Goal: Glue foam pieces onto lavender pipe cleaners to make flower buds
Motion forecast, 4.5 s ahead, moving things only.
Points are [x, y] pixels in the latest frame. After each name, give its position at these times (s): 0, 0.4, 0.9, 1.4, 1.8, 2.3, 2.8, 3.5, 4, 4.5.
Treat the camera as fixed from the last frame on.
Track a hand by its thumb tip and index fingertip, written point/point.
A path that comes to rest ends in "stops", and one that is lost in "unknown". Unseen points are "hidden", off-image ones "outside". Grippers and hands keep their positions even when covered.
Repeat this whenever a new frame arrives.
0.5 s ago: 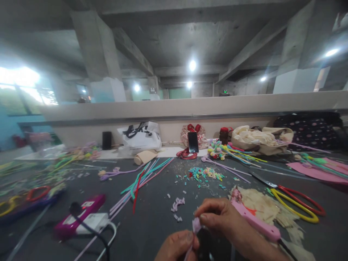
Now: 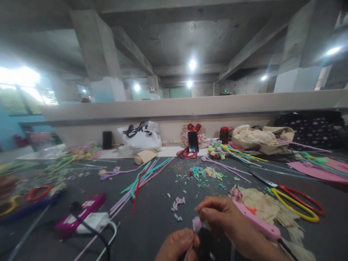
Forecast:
lavender pipe cleaner with foam bud: [190, 230] [187, 226] [183, 220] [189, 224] [183, 224] [161, 233] [152, 224] [207, 218] [223, 209] [241, 219]
pink hot glue gun: [249, 215] [249, 215] [249, 215] [249, 215] [249, 215] [249, 215] [249, 215] [242, 209] [249, 201] [250, 197]
right hand: [201, 212]/[197, 213] [205, 204]/[208, 213] [193, 217]/[196, 230] [194, 204]/[195, 211] [188, 233]/[191, 249] [196, 222]/[196, 230] [250, 194]/[252, 200] [257, 223]/[251, 216] [259, 209]/[255, 212] [257, 201]/[251, 203]

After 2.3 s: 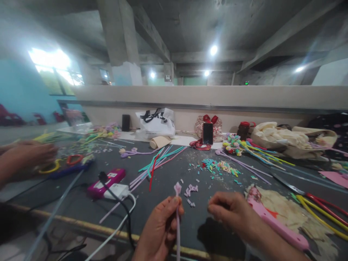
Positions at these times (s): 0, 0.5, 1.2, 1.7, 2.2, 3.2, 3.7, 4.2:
lavender pipe cleaner with foam bud: [178, 214] [167, 203] [224, 210] [240, 205] [262, 219] [256, 212] [229, 209] [221, 211]
pink hot glue gun: [264, 214] [264, 214] [260, 209] [271, 203] [273, 199] [326, 194] [301, 207] [274, 220]
left hand: [179, 200]/[181, 211] [172, 193]/[172, 194] [229, 192]/[230, 197] [245, 186]/[246, 191] [261, 202]/[264, 205] [251, 198]/[254, 205] [226, 196]/[228, 200] [220, 198]/[222, 203]
right hand: [212, 211]/[211, 218] [276, 196]/[277, 203] [277, 226]/[270, 218] [284, 214]/[276, 215] [283, 205]/[272, 205] [327, 205]/[318, 209] unknown

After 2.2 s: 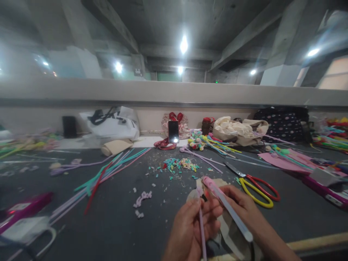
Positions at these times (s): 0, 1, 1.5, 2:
lavender pipe cleaner with foam bud: [201, 216] [198, 211] [172, 215] [164, 220]
pink hot glue gun: [215, 191] [247, 181] [228, 198] [206, 218]
left hand: [202, 199]/[205, 201] [195, 197]/[198, 203] [171, 201]/[174, 204] [163, 205]/[167, 210]
right hand: [221, 196]/[216, 197] [247, 190]/[244, 194] unknown

